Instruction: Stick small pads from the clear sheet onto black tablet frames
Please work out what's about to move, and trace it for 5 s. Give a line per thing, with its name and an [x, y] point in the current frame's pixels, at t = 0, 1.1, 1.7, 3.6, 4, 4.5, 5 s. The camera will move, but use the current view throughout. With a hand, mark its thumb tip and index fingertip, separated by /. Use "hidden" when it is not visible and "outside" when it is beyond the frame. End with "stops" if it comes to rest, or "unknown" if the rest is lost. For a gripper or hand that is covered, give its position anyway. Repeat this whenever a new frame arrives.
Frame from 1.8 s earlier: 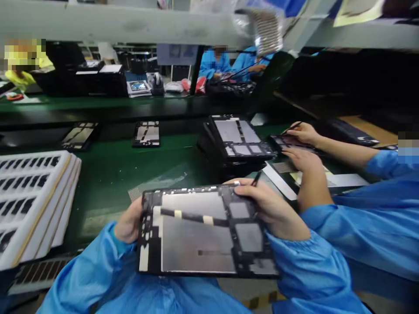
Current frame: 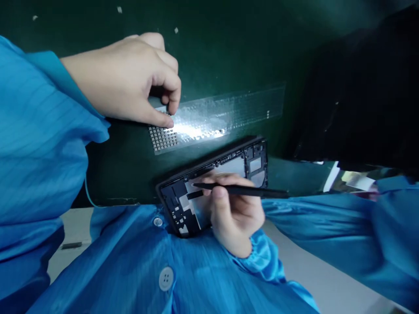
black tweezers: [241, 190] [213, 101] [249, 187] [299, 171] [324, 140] [291, 170] [341, 129]
left hand: [184, 104]/[167, 104] [188, 119]/[168, 109] [193, 124]/[166, 107] [171, 119]/[166, 107] [188, 127]/[166, 108] unknown
right hand: [221, 182]/[224, 175] [179, 127]/[181, 119] [215, 181]/[221, 176] [255, 159]/[260, 153] [262, 137]/[268, 130] [258, 159]/[264, 155] [251, 142]/[251, 132]

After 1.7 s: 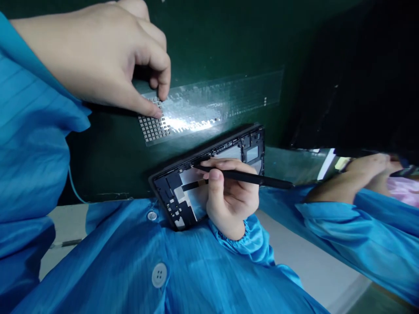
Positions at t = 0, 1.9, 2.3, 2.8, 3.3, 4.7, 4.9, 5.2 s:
black tweezers: [244, 177] [295, 157] [324, 120] [286, 157] [344, 107] [297, 151] [302, 105] [209, 98]
left hand: [181, 108]/[155, 94] [160, 106]/[155, 94] [176, 112]/[155, 95] unknown
right hand: [209, 172]/[214, 166] [250, 148]/[255, 141] [257, 122]/[264, 114] [253, 148]/[259, 143] [245, 127]/[246, 116] [256, 146]/[260, 140] [227, 132]/[223, 122] [177, 121]/[175, 115]

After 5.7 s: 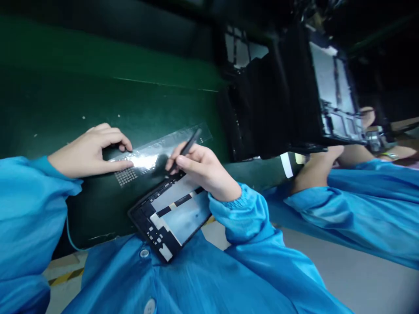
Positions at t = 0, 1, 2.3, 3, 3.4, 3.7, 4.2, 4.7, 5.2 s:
black tweezers: [187, 148] [252, 206] [149, 6] [397, 130] [364, 228] [258, 244] [229, 171] [135, 135] [131, 141]
black tablet frame: [177, 212] [194, 200] outside outside outside outside outside outside hidden
black tablet frame: [334, 87] [334, 87] [334, 87] [388, 76] [391, 173] [204, 190] [189, 219] [167, 205] [167, 205]
left hand: [137, 162]/[131, 156] [179, 220]/[160, 179] [167, 207]/[165, 180] unknown
right hand: [173, 163]/[173, 163] [230, 204]/[233, 203] outside/[126, 14] [390, 114]/[352, 131] [365, 205]/[327, 176] [256, 241]/[224, 206] [208, 180]/[206, 166] [117, 152]/[124, 147] [120, 163]/[124, 156]

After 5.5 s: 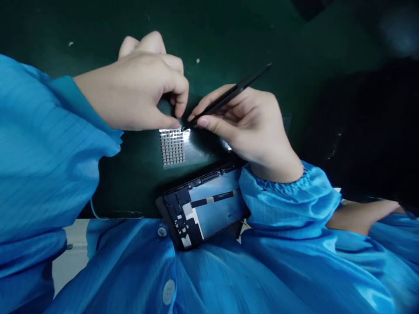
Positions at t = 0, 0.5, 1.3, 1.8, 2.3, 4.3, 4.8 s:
black tweezers: [227, 97] [244, 203] [230, 100] [287, 164] [256, 205] [308, 142] [229, 110]
left hand: [183, 126]/[172, 118] [214, 131]/[173, 115] [214, 123]/[173, 115] [218, 124]/[172, 115] [209, 119]/[172, 109] [215, 132]/[173, 110] [206, 134]/[170, 109]
right hand: [195, 127]/[200, 117] [207, 193]/[216, 189] [190, 141]/[193, 123] [234, 161]/[238, 155] [216, 194]/[226, 187] [238, 156]/[242, 146] [186, 138]/[192, 128]

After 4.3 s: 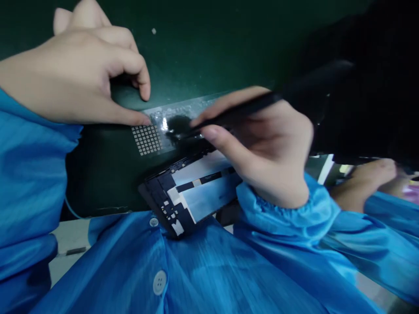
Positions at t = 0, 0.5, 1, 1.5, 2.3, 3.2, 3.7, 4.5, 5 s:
black tweezers: [262, 102] [183, 84] [294, 141] [328, 129] [242, 78] [305, 204] [348, 127] hidden hidden
black tablet frame: [196, 188] [196, 188] [196, 188] [196, 188] [196, 188] [237, 179] [271, 216] hidden hidden
right hand: [199, 132]/[201, 121] [147, 123]/[154, 112] [261, 136]/[265, 132] [235, 133]/[240, 124] [201, 113]/[203, 105] [268, 192]/[277, 192] [235, 229]/[241, 207] unknown

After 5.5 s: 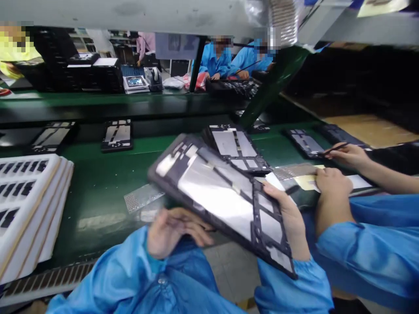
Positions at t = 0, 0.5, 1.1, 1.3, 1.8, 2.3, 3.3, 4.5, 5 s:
black tweezers: [167, 163] [181, 179] [141, 190] [142, 190] [154, 206] [152, 214] [158, 210] [143, 192] [174, 197]
black tablet frame: [223, 201] [166, 228] [155, 225] stops
left hand: [176, 210]/[201, 212] [136, 226]/[131, 217] [137, 200]/[137, 201] [135, 196]/[138, 199] [135, 193]/[137, 199] [133, 195]/[137, 199] stops
right hand: [253, 187]/[246, 184] [170, 178]/[171, 190] [136, 199]/[135, 198] [136, 199]/[135, 198] [151, 211]/[148, 205] [148, 219]/[142, 210] [153, 214]/[151, 210] [134, 202]/[139, 200] [167, 199]/[168, 197]

